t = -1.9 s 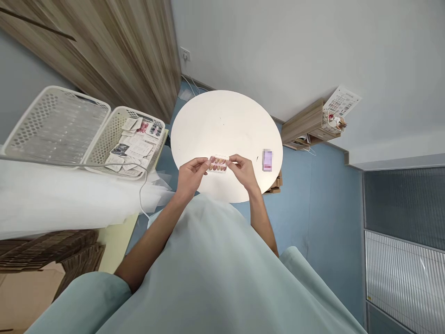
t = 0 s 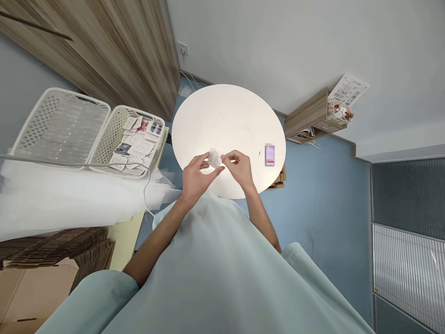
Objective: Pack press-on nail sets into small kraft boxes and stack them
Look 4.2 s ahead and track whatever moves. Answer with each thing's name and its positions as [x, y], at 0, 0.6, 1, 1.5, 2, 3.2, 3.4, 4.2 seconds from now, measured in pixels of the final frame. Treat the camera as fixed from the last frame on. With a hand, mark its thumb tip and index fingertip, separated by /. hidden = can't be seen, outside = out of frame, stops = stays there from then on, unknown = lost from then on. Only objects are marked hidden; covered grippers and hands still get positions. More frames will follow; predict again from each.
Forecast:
white card of pink press-on nails: [216, 159] [218, 163] [214, 162] [223, 166] [215, 169] [189, 169] [186, 169] [186, 169]
left hand: [224, 169]/[213, 153] [208, 158]/[220, 163] [208, 153]/[211, 156] [218, 159]/[218, 163] [211, 168]/[209, 175] [142, 160]/[145, 156] [118, 150]/[117, 144] [97, 126]/[85, 129]
right hand: [220, 153]/[222, 161] [226, 152]/[226, 158] [223, 168]/[220, 171] [235, 169]/[230, 172] [213, 176]/[217, 156] [173, 165]/[173, 150] [157, 161]/[157, 147] [150, 163]/[151, 151]

